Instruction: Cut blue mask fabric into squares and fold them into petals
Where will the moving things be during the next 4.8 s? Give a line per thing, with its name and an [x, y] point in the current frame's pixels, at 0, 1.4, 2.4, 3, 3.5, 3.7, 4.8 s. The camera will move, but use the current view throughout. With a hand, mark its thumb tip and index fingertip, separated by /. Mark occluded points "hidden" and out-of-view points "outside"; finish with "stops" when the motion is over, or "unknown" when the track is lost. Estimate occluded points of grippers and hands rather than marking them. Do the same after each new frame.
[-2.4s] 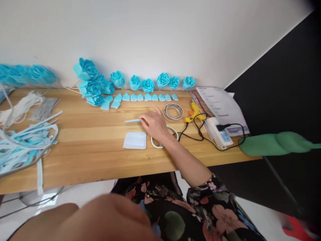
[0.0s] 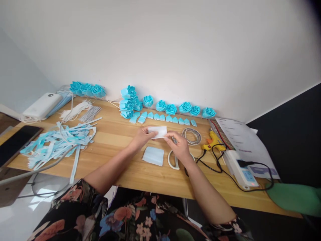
light blue mask fabric square: [157, 132] [161, 132] [164, 130] [163, 133] [163, 132] [161, 131] [159, 129]
left hand: [161, 132]/[160, 130] [161, 135]/[161, 122] [162, 133]/[163, 137] [162, 134]/[163, 139] [162, 134]/[162, 139] [160, 131]/[162, 135] [159, 129]/[158, 136]
right hand: [165, 138]/[164, 138] [166, 137]/[167, 126] [166, 138]/[167, 127] [163, 139]/[166, 126] [164, 138]/[166, 126] [171, 135]/[171, 123] [171, 137]/[167, 134]

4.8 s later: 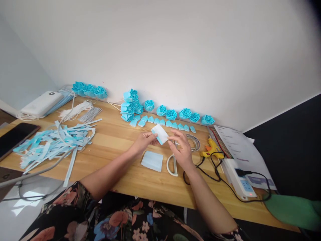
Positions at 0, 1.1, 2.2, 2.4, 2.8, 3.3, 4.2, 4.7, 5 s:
light blue mask fabric square: [160, 134] [162, 135] [165, 139] [166, 139] [166, 139] [163, 140] [162, 139] [162, 136] [162, 136]
left hand: [159, 134]/[159, 140] [163, 139]/[158, 146] [164, 142]/[160, 145] [165, 142]/[162, 144] [164, 139]/[161, 145] [164, 142]/[163, 148] [163, 139]/[160, 145] [164, 142]/[163, 142] [164, 143]/[164, 141]
right hand: [171, 142]/[167, 139] [168, 142]/[168, 141] [166, 143]/[166, 132] [166, 143]/[166, 133] [166, 143]/[167, 131] [169, 144]/[170, 131] [168, 145]/[162, 146] [167, 143]/[166, 144] [167, 142]/[167, 142]

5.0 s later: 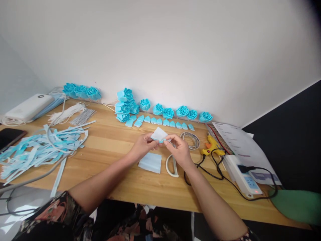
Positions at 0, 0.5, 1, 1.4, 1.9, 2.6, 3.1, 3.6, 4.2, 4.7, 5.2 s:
light blue mask fabric square: [159, 135] [162, 135] [164, 135] [165, 137] [165, 141] [164, 145] [161, 146] [160, 147] [159, 146] [160, 144] [162, 143]
left hand: [161, 142]/[162, 140] [163, 141]/[162, 138] [161, 139]/[158, 142] [161, 139]/[158, 142] [162, 141]/[160, 148] [163, 143]/[161, 150] [161, 140]/[158, 146] [162, 140]/[161, 144] [162, 140]/[159, 143] [162, 139]/[161, 143] [163, 140]/[163, 143]
right hand: [165, 141]/[165, 141] [166, 140]/[168, 127] [163, 142]/[162, 131] [163, 142]/[163, 132] [165, 141]/[164, 137] [166, 140]/[165, 141] [167, 144]/[163, 143] [167, 144]/[162, 144] [164, 141]/[163, 146] [164, 143]/[164, 146] [165, 142]/[165, 146]

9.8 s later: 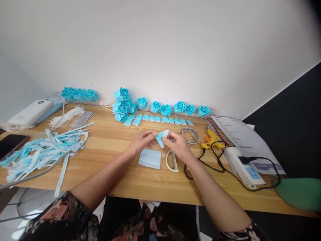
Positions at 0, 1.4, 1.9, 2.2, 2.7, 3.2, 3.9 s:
left hand: [159, 134]/[158, 139] [159, 135]/[155, 141] [160, 137]/[156, 142] [161, 139]/[155, 143] [162, 144]/[157, 147] stops
right hand: [163, 138]/[165, 143] [162, 137]/[162, 138] [162, 138]/[160, 129] [161, 138]/[159, 133] [163, 138]/[161, 138] [164, 138]/[160, 131] [163, 139]/[158, 139]

